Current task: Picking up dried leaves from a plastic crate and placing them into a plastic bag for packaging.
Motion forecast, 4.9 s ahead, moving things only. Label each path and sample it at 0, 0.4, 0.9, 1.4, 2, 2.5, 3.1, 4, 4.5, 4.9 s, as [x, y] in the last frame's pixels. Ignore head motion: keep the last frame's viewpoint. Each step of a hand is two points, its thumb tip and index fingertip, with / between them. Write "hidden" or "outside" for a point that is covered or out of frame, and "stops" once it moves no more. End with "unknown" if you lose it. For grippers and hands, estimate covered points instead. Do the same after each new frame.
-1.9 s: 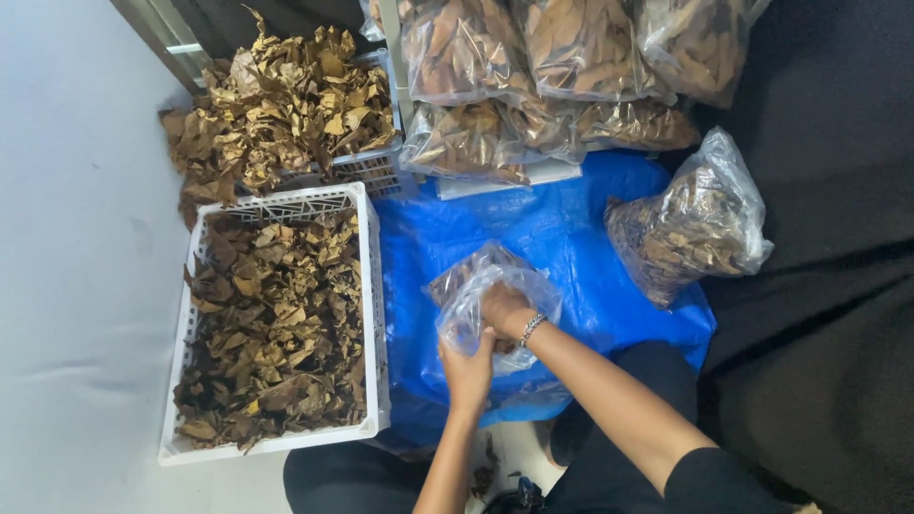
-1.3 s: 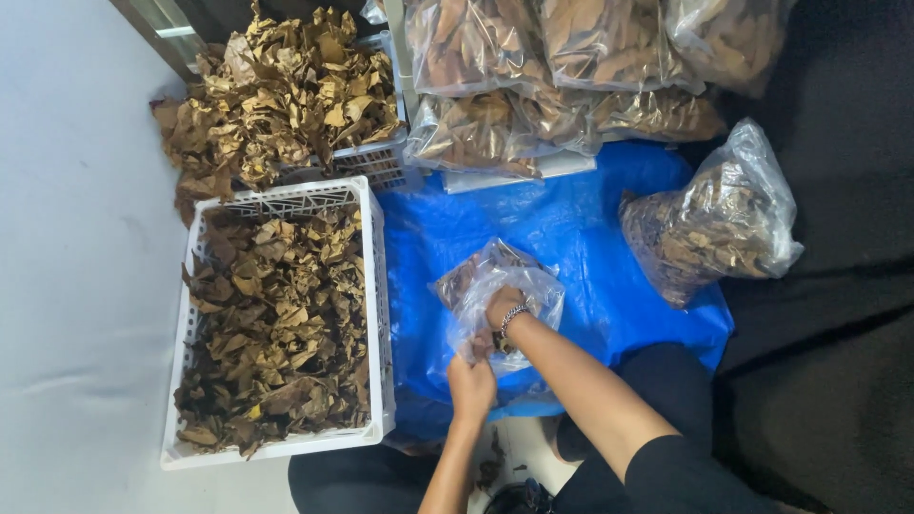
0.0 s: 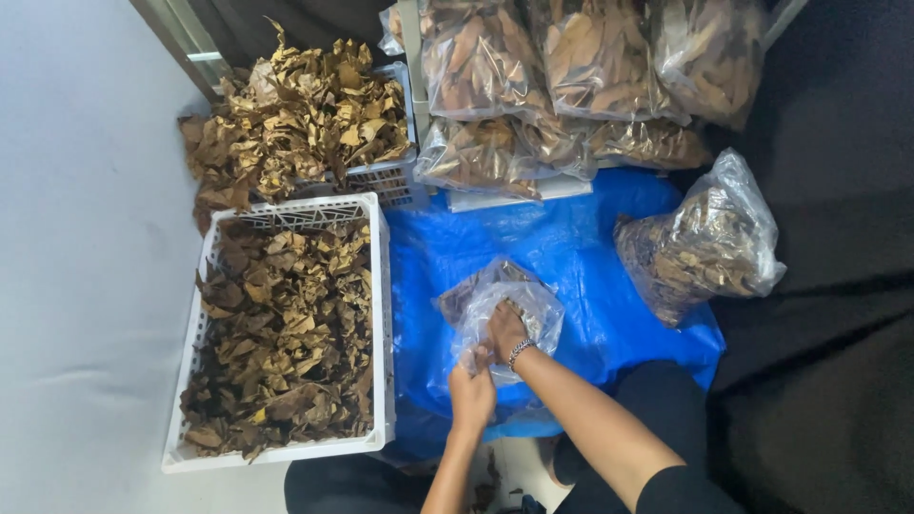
handful of dried leaves: hidden hidden hidden hidden [336, 358] [336, 356] [324, 309] [518, 339] [502, 313] [506, 322]
left hand: [485, 349]/[490, 345] [498, 399]/[469, 365] [320, 390]/[309, 383] [308, 391]/[305, 384] [301, 393]/[294, 389] [297, 397]/[288, 391] [300, 399]/[282, 390] [298, 405]/[286, 392] [469, 381]/[424, 358] [463, 372]/[446, 352]
right hand: [495, 351]/[508, 326] [499, 343]/[485, 322] [438, 411]/[430, 396] [327, 388]/[314, 366] [336, 369]/[335, 365] [341, 370]/[345, 371] [309, 322]/[309, 310] [538, 334]/[522, 312] [498, 328]/[502, 297] [517, 337]/[504, 303]

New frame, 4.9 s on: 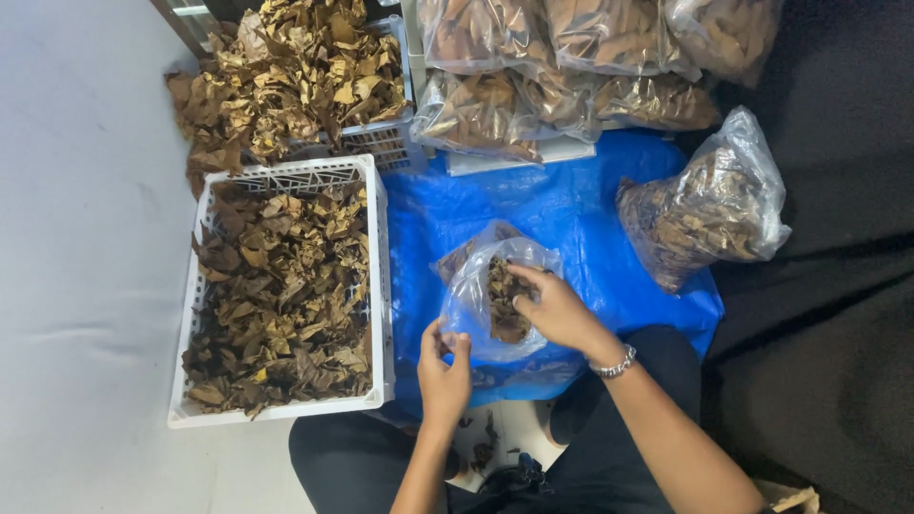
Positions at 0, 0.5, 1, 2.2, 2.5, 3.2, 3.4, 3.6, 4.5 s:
clear plastic bag partly filled with leaves: [498, 290] [499, 289] [500, 282] [502, 286] [504, 288] [502, 289] [504, 286] [507, 282] [513, 272]
left hand: [465, 340]/[448, 320] [465, 333]/[463, 318] [463, 302]/[443, 290] [473, 344]/[483, 327] [459, 332]/[466, 312] [456, 300]/[471, 296] [458, 305]/[471, 297] [453, 303]/[458, 286] [462, 295]/[469, 290]
right hand: [520, 304]/[509, 271] [494, 325]/[489, 301] [479, 304]/[484, 260] [465, 291]/[485, 284] [459, 290]/[483, 277] [491, 309]/[491, 306] [483, 299]/[490, 300] [483, 292]/[491, 290] [522, 277]/[530, 275]

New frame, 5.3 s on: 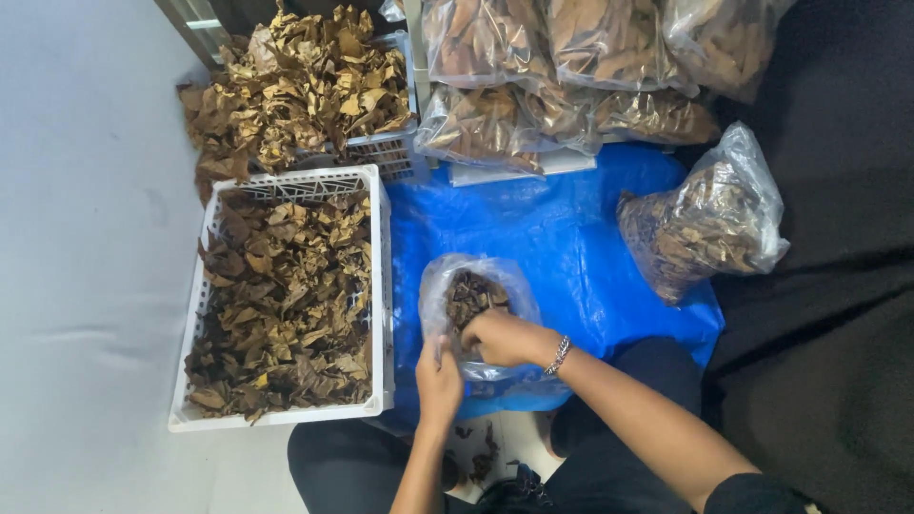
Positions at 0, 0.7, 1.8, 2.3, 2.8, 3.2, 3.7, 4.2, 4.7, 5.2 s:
clear plastic bag partly filled with leaves: [477, 313] [454, 316] [476, 300] [515, 271] [494, 257] stops
handful of dried leaves: hidden hidden hidden hidden hidden hidden hidden hidden [332, 310] [303, 332]
left hand: [448, 338]/[444, 328] [432, 370]/[436, 343] [444, 340]/[450, 314] [444, 341]/[432, 326] [425, 375]/[424, 365] [428, 410]/[430, 402] [437, 440]/[433, 428] [437, 436]/[433, 425] [415, 469]/[419, 454] [292, 359]/[288, 348]
right hand: [474, 347]/[465, 343] [435, 337]/[430, 297] [467, 296]/[468, 283] [481, 277]/[502, 243] [534, 421]/[529, 408] [435, 399]/[430, 386] [332, 353]/[307, 288] [327, 332]/[308, 300] [339, 320]/[342, 323] [306, 361]/[285, 308]

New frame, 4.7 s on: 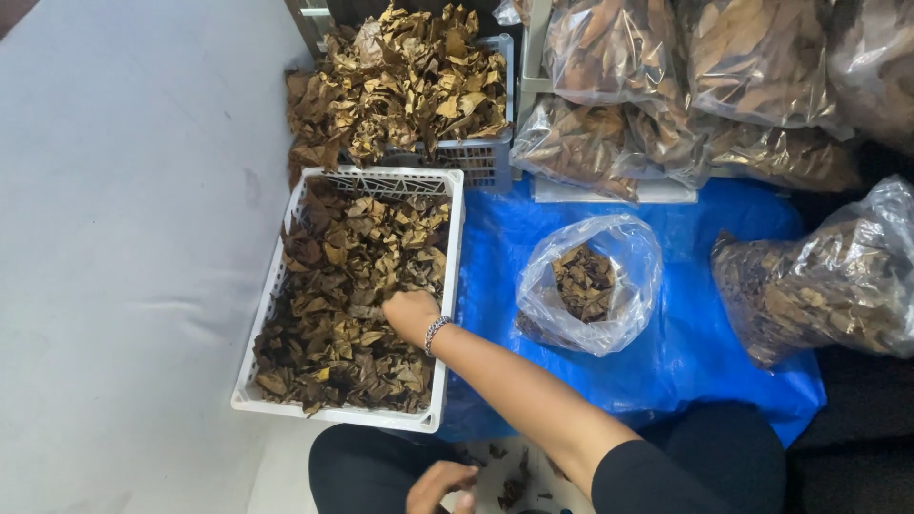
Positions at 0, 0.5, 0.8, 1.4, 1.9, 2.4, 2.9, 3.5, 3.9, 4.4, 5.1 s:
clear plastic bag partly filled with leaves: [588, 286] [588, 286] [588, 286] [588, 286] [588, 286] [588, 286] [588, 286] [588, 286] [583, 293] [616, 352] [602, 350]
handful of dried leaves: [397, 303] [369, 321] [379, 323] [387, 291] [429, 256] [614, 250] [584, 255] [585, 269] hidden hidden hidden
left hand: [469, 488]/[472, 473] [364, 352]/[360, 339] [364, 352]/[355, 335] [363, 357]/[345, 336] [368, 355]/[348, 336] [374, 353]/[350, 336] [376, 351]/[353, 334] [381, 354]/[358, 335] [462, 379]/[440, 344] [567, 390]/[575, 360] [572, 413]/[587, 376]
right hand: [402, 313]/[405, 317] [369, 352]/[355, 295] [388, 339]/[384, 332] [395, 305]/[381, 287] [425, 259]/[412, 241] [623, 249]/[605, 229] [591, 259]/[588, 222] [591, 295]/[586, 266] [562, 335]/[567, 292] [595, 390]/[595, 377] [550, 339]/[563, 299]

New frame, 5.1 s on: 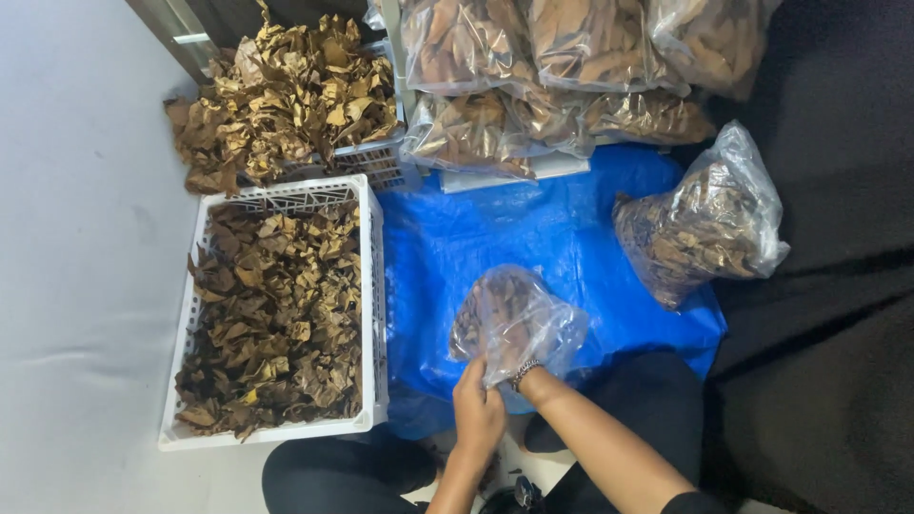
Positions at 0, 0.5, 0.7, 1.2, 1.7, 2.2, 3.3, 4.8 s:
clear plastic bag partly filled with leaves: [514, 327] [523, 334] [530, 338] [532, 341] [529, 306] [531, 302] [522, 307] [524, 310]
left hand: [489, 391]/[497, 354] [494, 366]/[478, 339] [544, 353]/[493, 298] [538, 361]/[544, 332] [524, 336]/[534, 316] [514, 340]/[525, 312] [500, 356]/[498, 325] [506, 382]/[525, 358]
right hand: [472, 327]/[476, 288] [501, 337]/[500, 298] [511, 348]/[508, 286] [490, 329]/[511, 264] [490, 306]/[500, 263] [493, 290]/[495, 256] [487, 323]/[486, 276] [479, 315]/[523, 264]

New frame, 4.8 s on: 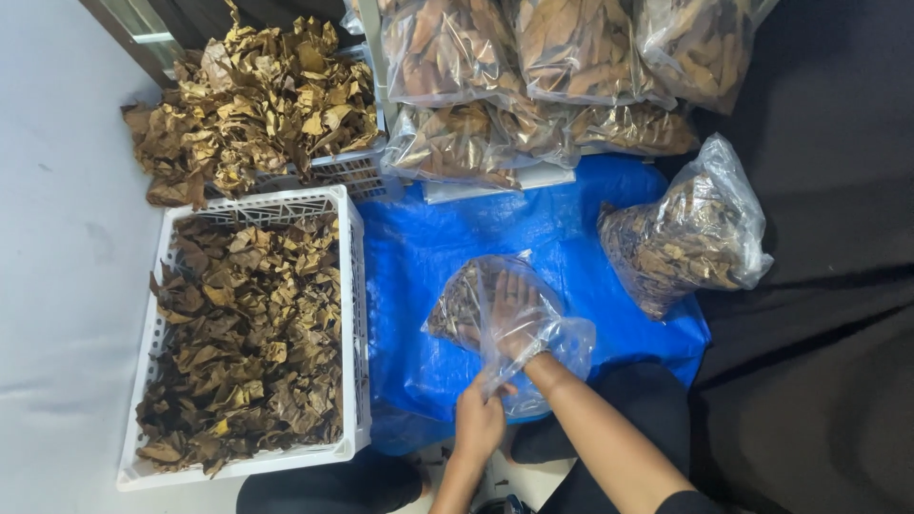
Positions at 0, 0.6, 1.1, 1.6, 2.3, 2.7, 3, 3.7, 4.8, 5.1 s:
clear plastic bag partly filled with leaves: [507, 323] [502, 318] [505, 321] [499, 320] [490, 311] [488, 308] [495, 294] [500, 307] stops
left hand: [489, 399]/[509, 373] [488, 392]/[501, 363] [501, 385]/[487, 357] [490, 380]/[483, 359] [467, 364]/[471, 349] [469, 360]/[468, 349] [463, 364]/[448, 345] [324, 404]/[319, 389] [254, 418]/[241, 385] [253, 415]/[239, 385]
right hand: [461, 326]/[505, 273] [468, 316]/[503, 270] [501, 341]/[526, 289] [485, 325]/[491, 279] [462, 317]/[474, 273] [464, 310]/[476, 271] [480, 290]/[491, 255] [490, 410]/[489, 393] [278, 383]/[268, 345] [304, 378]/[268, 322]

